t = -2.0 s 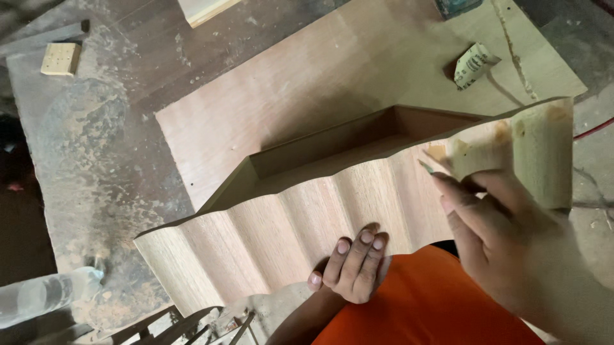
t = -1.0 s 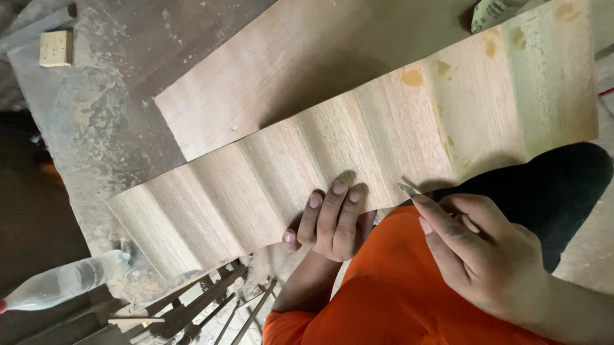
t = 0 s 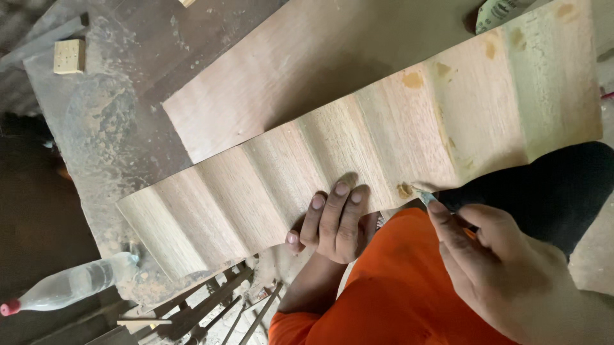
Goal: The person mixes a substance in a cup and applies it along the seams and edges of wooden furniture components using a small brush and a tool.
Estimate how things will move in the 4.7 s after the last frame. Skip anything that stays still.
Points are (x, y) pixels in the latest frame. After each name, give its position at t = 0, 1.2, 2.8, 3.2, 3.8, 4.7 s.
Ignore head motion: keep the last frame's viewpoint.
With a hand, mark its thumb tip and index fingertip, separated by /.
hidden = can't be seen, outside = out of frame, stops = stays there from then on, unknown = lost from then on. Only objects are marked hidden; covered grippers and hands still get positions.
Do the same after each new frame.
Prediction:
wooden drawer with scalloped front: (342, 151) (345, 160) (352, 130) (378, 108) (376, 98) (377, 108)
small metal putty tool: (429, 200) (414, 219) (545, 127) (545, 118) (478, 133) (438, 157)
left hand: (357, 203)/(358, 192) (363, 214)/(359, 200) (250, 245)/(246, 242) (283, 226)/(287, 233) (287, 230)/(262, 205) (308, 230)/(263, 212)
right hand: (455, 237)/(446, 201) (439, 246)/(416, 219) (538, 102)/(541, 119) (544, 64)/(544, 49) (484, 136)/(472, 139) (448, 174)/(443, 155)

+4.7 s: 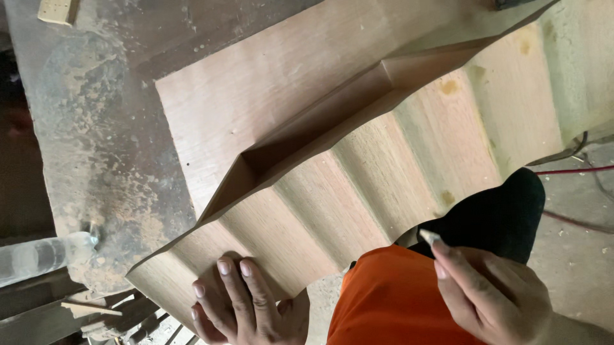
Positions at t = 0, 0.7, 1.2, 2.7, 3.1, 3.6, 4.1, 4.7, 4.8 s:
wooden drawer with scalloped front: (384, 172) (382, 174) (384, 179) (362, 150) (375, 152) (390, 157) (377, 155) stops
small metal putty tool: (436, 242) (433, 222) (438, 231) hidden (403, 245) (450, 253) (393, 248) (396, 230) (400, 233)
left hand: (286, 289)/(240, 263) (283, 298)/(243, 262) (278, 291)/(245, 267) (233, 249)/(218, 226) (250, 276)/(230, 251) (266, 291)/(241, 258) (280, 283)/(237, 258) (292, 283)/(242, 261) (291, 283)/(242, 262)
right hand: (442, 260)/(443, 246) (440, 248)/(435, 227) (451, 265)/(441, 232) (426, 194)/(435, 186) (429, 250)/(408, 236) (472, 248)/(455, 242) (424, 277)/(410, 252) (416, 266)/(406, 240) (423, 273)/(409, 245)

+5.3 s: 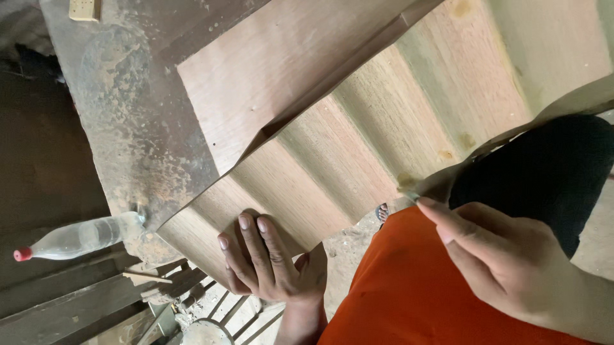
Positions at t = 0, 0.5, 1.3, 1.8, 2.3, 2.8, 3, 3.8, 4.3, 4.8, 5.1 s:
wooden drawer with scalloped front: (393, 111) (395, 113) (420, 135) (415, 134) (414, 142) (414, 146) (415, 147) (421, 142) stops
small metal putty tool: (414, 197) (408, 204) (432, 107) (428, 101) (422, 107) (410, 120) (418, 115) (382, 137) (395, 133) (387, 137) (383, 153)
left hand: (311, 241)/(260, 222) (297, 245)/(260, 222) (316, 248)/(293, 233) (321, 251)/(293, 231) (313, 255)/(295, 236) (317, 255)/(294, 237) (315, 255)/(293, 237) (318, 254)/(297, 237) (329, 255)/(295, 233) (315, 259)/(297, 240) (318, 258)/(297, 238)
right hand: (451, 230)/(429, 198) (450, 238)/(425, 198) (444, 145)/(436, 120) (443, 153)/(428, 112) (432, 153)/(422, 116) (426, 162)/(417, 122) (426, 162)/(416, 124) (406, 180)/(389, 150) (417, 182)/(399, 141) (423, 160)/(398, 141) (418, 175)/(396, 157)

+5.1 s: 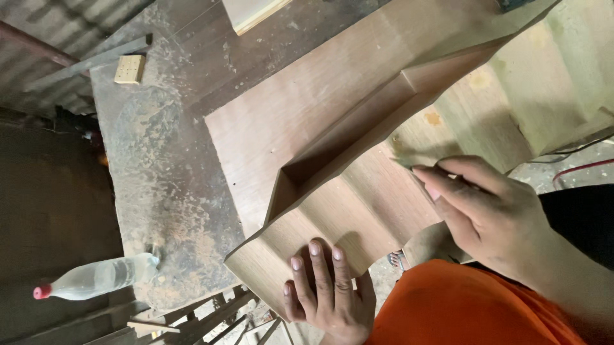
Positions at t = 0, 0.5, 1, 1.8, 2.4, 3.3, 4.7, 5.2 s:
wooden drawer with scalloped front: (436, 156) (434, 157) (428, 147) (424, 141) (426, 144) (441, 155) (436, 148) (436, 150)
small metal putty tool: (408, 166) (407, 149) (443, 187) (425, 208) (419, 218) (417, 200) (398, 245) (400, 249)
left hand: (354, 269)/(334, 248) (361, 271)/(331, 250) (359, 265)/(324, 239) (347, 251)/(325, 235) (351, 255)/(327, 239) (358, 271)/(335, 250) (344, 267)/(325, 244) (342, 273)/(326, 244)
right hand: (440, 183)/(420, 167) (430, 174)/(417, 155) (467, 208)/(450, 187) (439, 235)/(429, 213) (429, 255)/(427, 224) (431, 233)/(419, 201) (409, 278)/(402, 252) (410, 282)/(403, 256)

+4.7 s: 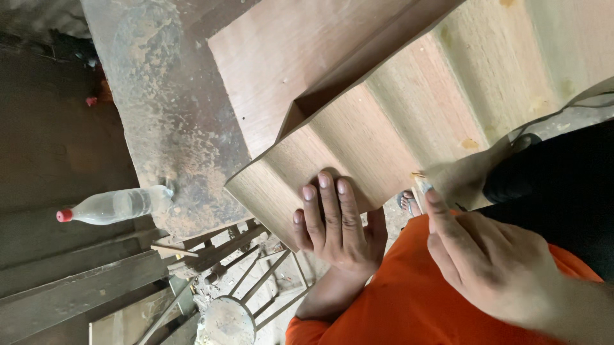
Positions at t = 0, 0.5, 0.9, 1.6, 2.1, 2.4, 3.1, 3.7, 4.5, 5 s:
wooden drawer with scalloped front: (499, 65) (501, 66) (498, 66) (470, 27) (462, 22) (472, 24) (514, 42) (513, 47) (426, 113) (415, 102)
small metal putty tool: (426, 188) (428, 192) (434, 195) (433, 103) (447, 112) (459, 118) (430, 193) (440, 179) (444, 182) (398, 129)
left hand: (361, 209)/(341, 182) (358, 215)/(342, 183) (364, 213)/(342, 184) (249, 164)/(202, 143) (236, 177)/(209, 153) (242, 189)/(211, 166) (274, 220)/(244, 196) (284, 234)/(253, 212) (258, 258)/(246, 215) (255, 255)/(244, 212)
right hand: (433, 223)/(432, 195) (433, 228)/(432, 199) (444, 228)/(434, 200) (457, 110)/(458, 109) (449, 101)/(466, 107) (469, 125)/(463, 121) (468, 224)/(443, 195) (480, 208)/(453, 181) (467, 190)/(454, 176) (411, 126)/(428, 121)

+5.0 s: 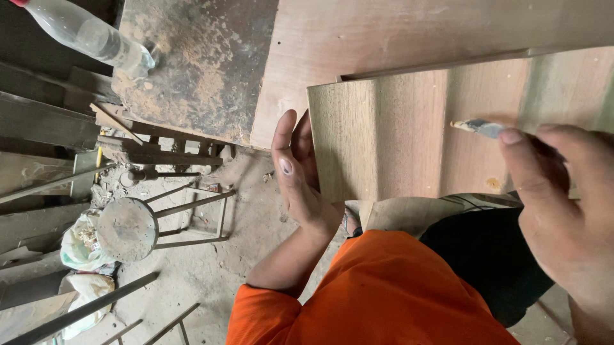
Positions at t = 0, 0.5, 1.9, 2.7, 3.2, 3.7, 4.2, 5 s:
wooden drawer with scalloped front: (561, 110) (564, 100) (577, 90) (515, 109) (536, 96) (544, 99) (554, 103) (510, 122)
small metal putty tool: (494, 130) (467, 135) (478, 115) (466, 185) (408, 182) (392, 182) (393, 193) (466, 215)
left hand: (285, 163)/(289, 117) (284, 159)/(289, 115) (283, 158)/(289, 115) (272, 137)/(298, 95) (323, 126)/(307, 78) (320, 126)/(304, 81) (319, 133)/(304, 87) (259, 137)/(297, 99)
right hand: (513, 134)/(526, 139) (481, 135)/(499, 130) (507, 113)/(508, 109) (492, 186)/(478, 175) (422, 215)/(417, 188) (399, 221)/(400, 193) (409, 236)/(400, 205) (469, 247)/(466, 208)

